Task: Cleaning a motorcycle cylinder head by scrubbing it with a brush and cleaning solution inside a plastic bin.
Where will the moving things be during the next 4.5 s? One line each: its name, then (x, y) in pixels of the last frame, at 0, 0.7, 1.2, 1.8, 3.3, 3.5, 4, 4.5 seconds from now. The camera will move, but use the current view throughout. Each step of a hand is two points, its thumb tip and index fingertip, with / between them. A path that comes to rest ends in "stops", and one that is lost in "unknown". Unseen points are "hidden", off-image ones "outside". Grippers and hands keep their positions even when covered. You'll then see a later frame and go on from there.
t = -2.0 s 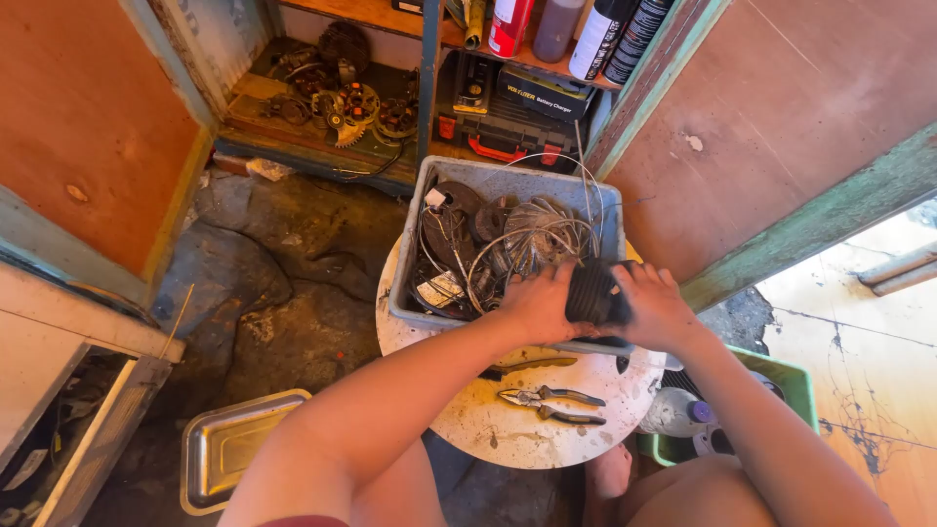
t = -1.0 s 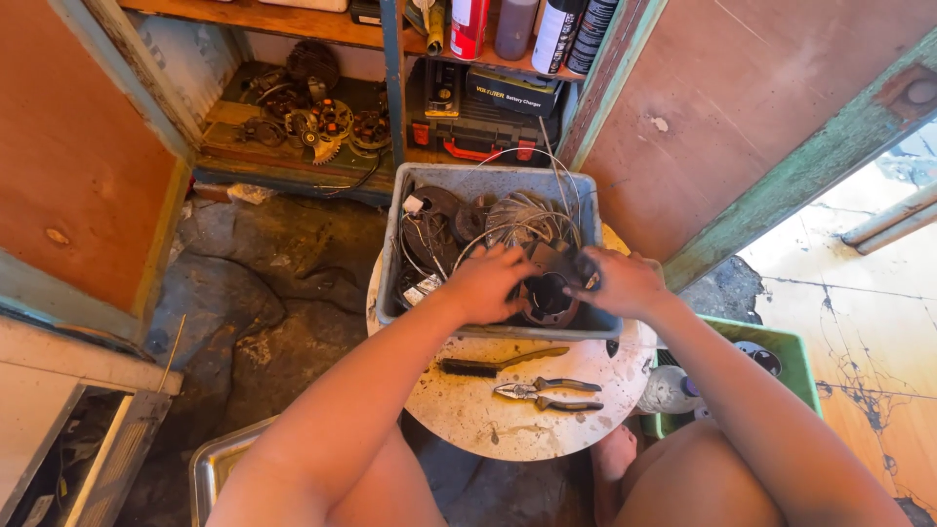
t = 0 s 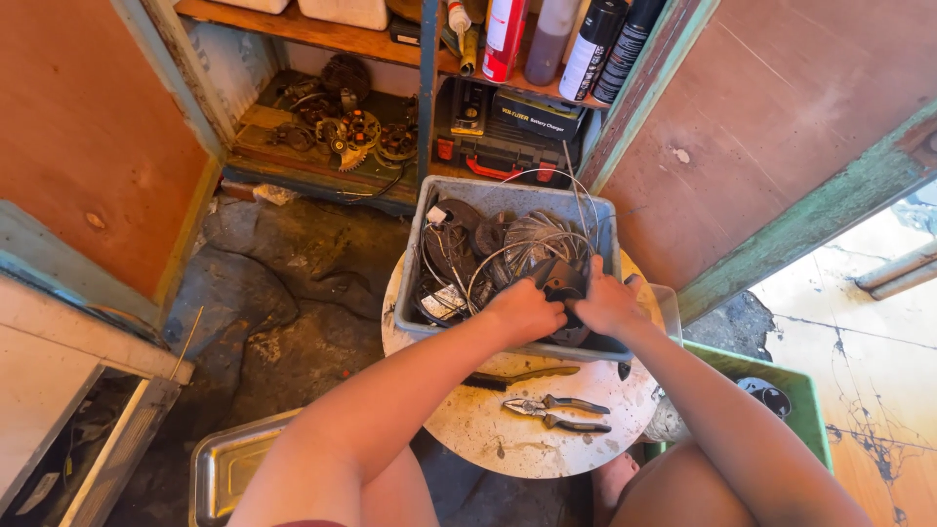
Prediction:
dark finned motorcycle cylinder head: (564, 287) (545, 280) (540, 253) (500, 246) (488, 248) (497, 244) (495, 249) (491, 251)
black-handled paintbrush: hidden hidden hidden hidden (657, 275) (650, 333) (648, 352) (650, 343)
left hand: (538, 318)/(551, 320) (538, 276)/(538, 258) (532, 237)/(529, 225) (494, 230)/(485, 199) (508, 252)/(480, 203) (516, 266)/(487, 211) stops
right hand: (567, 304)/(590, 275) (549, 225)/(560, 236) (559, 272)/(569, 223) (522, 256)/(543, 237) (641, 283)/(647, 279) (654, 384)/(638, 327) (637, 351)/(642, 347) (653, 368)/(650, 352)

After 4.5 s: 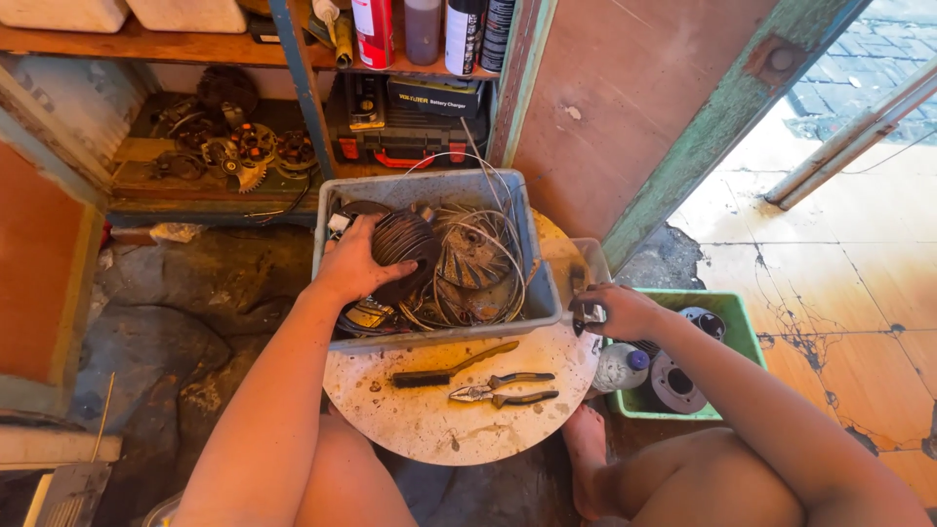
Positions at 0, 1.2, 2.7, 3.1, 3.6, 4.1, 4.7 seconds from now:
dark finned motorcycle cylinder head: (398, 250) (404, 249) (407, 270) (406, 267) (400, 269) stops
black-handled paintbrush: (578, 305) (440, 232) (440, 253) (454, 311) (473, 344) (485, 352) (491, 264)
left hand: (422, 264)/(384, 216) (411, 281)/(382, 221) (410, 289)/(377, 235) (413, 298)/(371, 250) (407, 298)/(368, 252) (409, 298)/(365, 256) (419, 298)/(363, 253)
right hand: (586, 328)/(581, 313) (452, 232)/(445, 229) (448, 260)/(445, 244) (465, 327)/(462, 306) (472, 348)/(467, 329) (512, 370)/(501, 355) (514, 257)/(508, 257)

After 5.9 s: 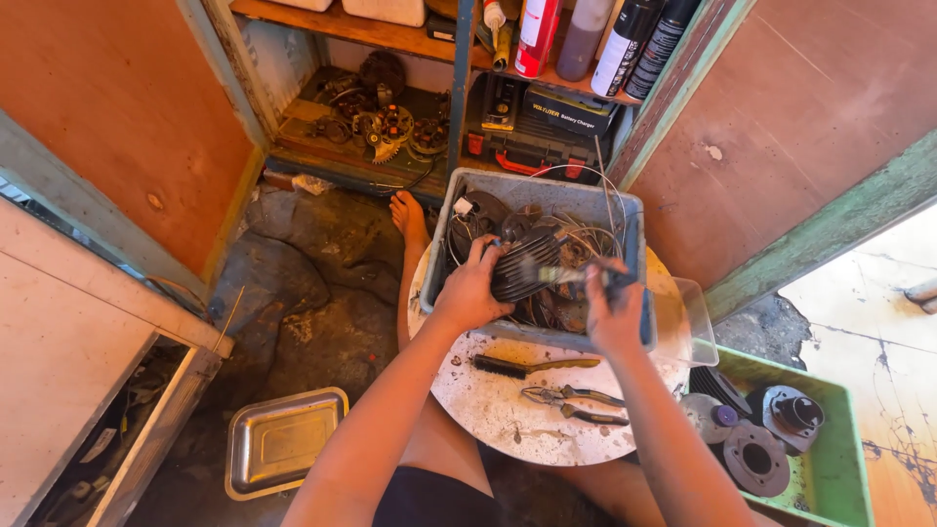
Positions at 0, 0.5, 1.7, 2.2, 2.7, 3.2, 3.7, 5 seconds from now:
black-handled paintbrush: (577, 275) (607, 272) (565, 314) (574, 314) (565, 318) (569, 315) (576, 283) (598, 291)
right hand: (596, 268)/(582, 274) (624, 268)/(620, 266) (577, 316)/(572, 315) (586, 318)/(577, 314) (568, 329)/(572, 327) (570, 322)/(570, 316) (580, 283)/(574, 278) (594, 296)/(592, 291)

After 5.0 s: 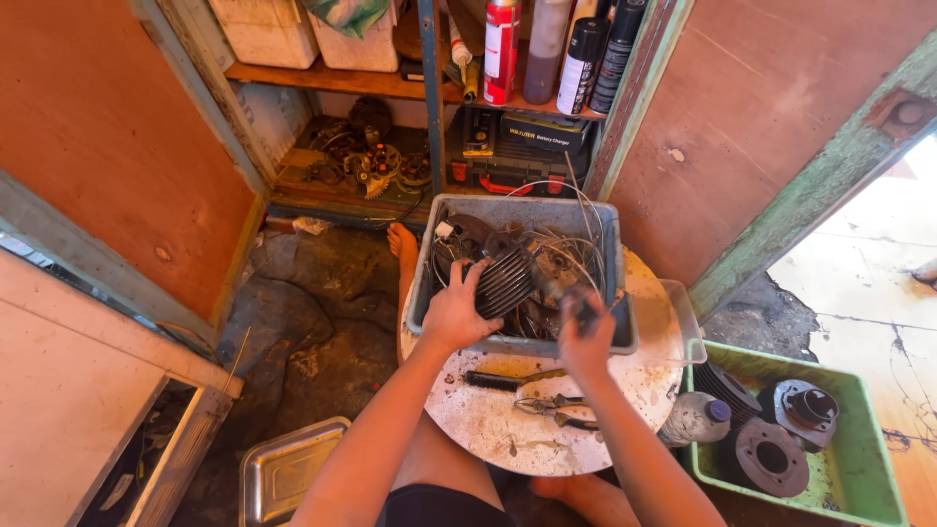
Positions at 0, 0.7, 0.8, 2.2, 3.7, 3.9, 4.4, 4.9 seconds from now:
black-handled paintbrush: (567, 297) (529, 312) (559, 292) (532, 327) (538, 289) (500, 313) (553, 293) (547, 302)
left hand: (504, 325)/(487, 265) (504, 326)/(489, 265) (503, 326)/(488, 264) (503, 325)/(488, 265) (493, 327)/(479, 267) (493, 323)/(476, 269) (492, 326)/(471, 272) (456, 278)/(460, 267)
right hand: (563, 302)/(562, 298) (536, 313)/(541, 306) (574, 296)/(568, 292) (543, 339)/(549, 332) (532, 296)/(528, 288) (502, 330)/(494, 326) (555, 289)/(553, 283) (542, 306)/(539, 295)

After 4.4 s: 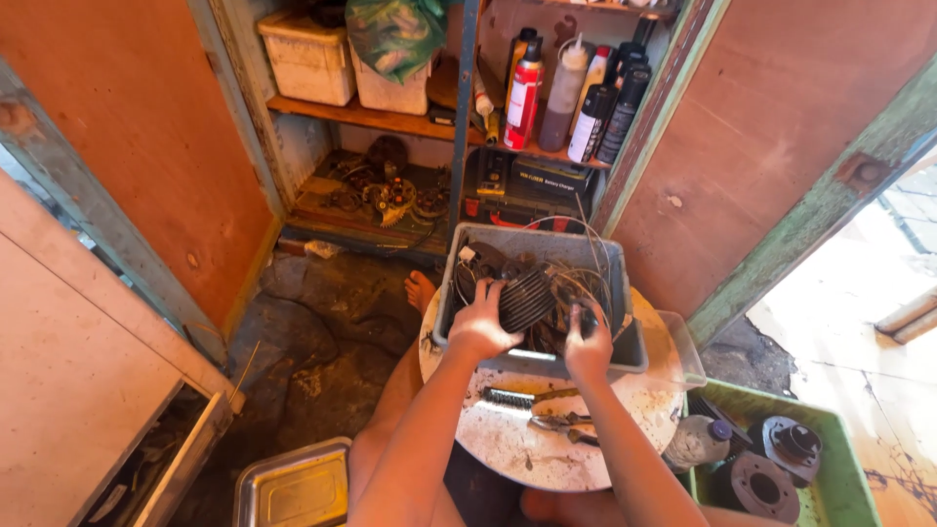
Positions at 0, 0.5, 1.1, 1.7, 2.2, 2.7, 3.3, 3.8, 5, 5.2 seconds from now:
dark finned motorcycle cylinder head: (526, 300) (518, 300) (495, 310) (539, 294) (571, 303) stops
black-handled paintbrush: (577, 312) (571, 320) (477, 273) (582, 256) (617, 279) (652, 291) (684, 346) (691, 309) (610, 309) (627, 304)
left hand: (524, 337)/(505, 288) (489, 293)/(490, 285) (463, 296)/(466, 289) (519, 322)/(497, 280) (572, 333)/(564, 272) (565, 334)/(558, 273) stops
right hand: (579, 308)/(576, 303) (567, 323)/(564, 312) (523, 328)/(486, 294) (560, 330)/(571, 287) (575, 336)/(603, 299) (616, 314)/(641, 306) (673, 338)/(677, 340) (706, 302)/(698, 304) (608, 305)/(603, 307) (626, 295)/(639, 307)

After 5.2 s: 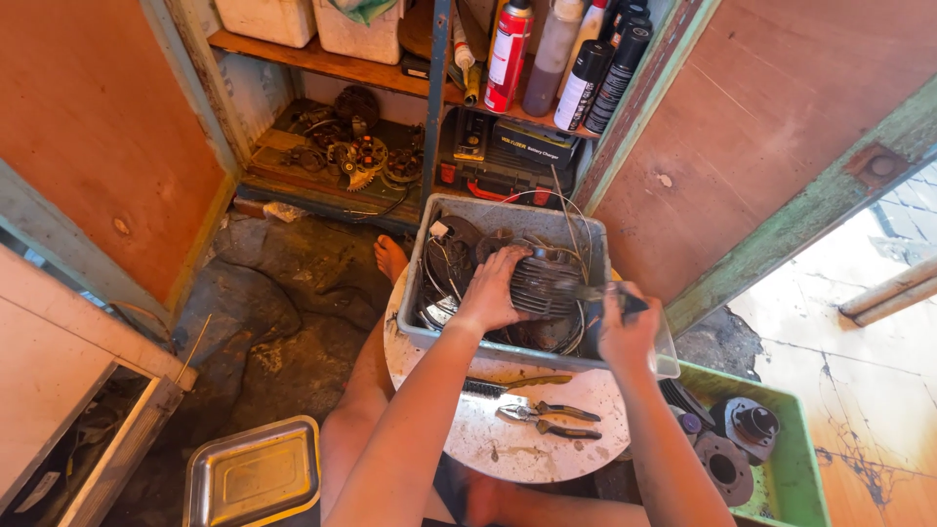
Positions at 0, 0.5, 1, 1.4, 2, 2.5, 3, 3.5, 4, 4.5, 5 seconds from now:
black-handled paintbrush: (603, 296) (613, 290) (596, 297) (662, 310) (652, 344) (641, 328) (588, 303) (611, 305) (584, 331) (643, 334) (654, 334)
right hand: (603, 286)/(616, 299) (634, 280)/(628, 288) (609, 285)/(605, 289) (691, 310)/(679, 315) (647, 338)/(651, 347) (661, 329)/(648, 326) (595, 302)/(590, 309) (617, 297)/(610, 307) (592, 330)/(582, 332) (650, 326)/(642, 338) (652, 326)/(650, 334)

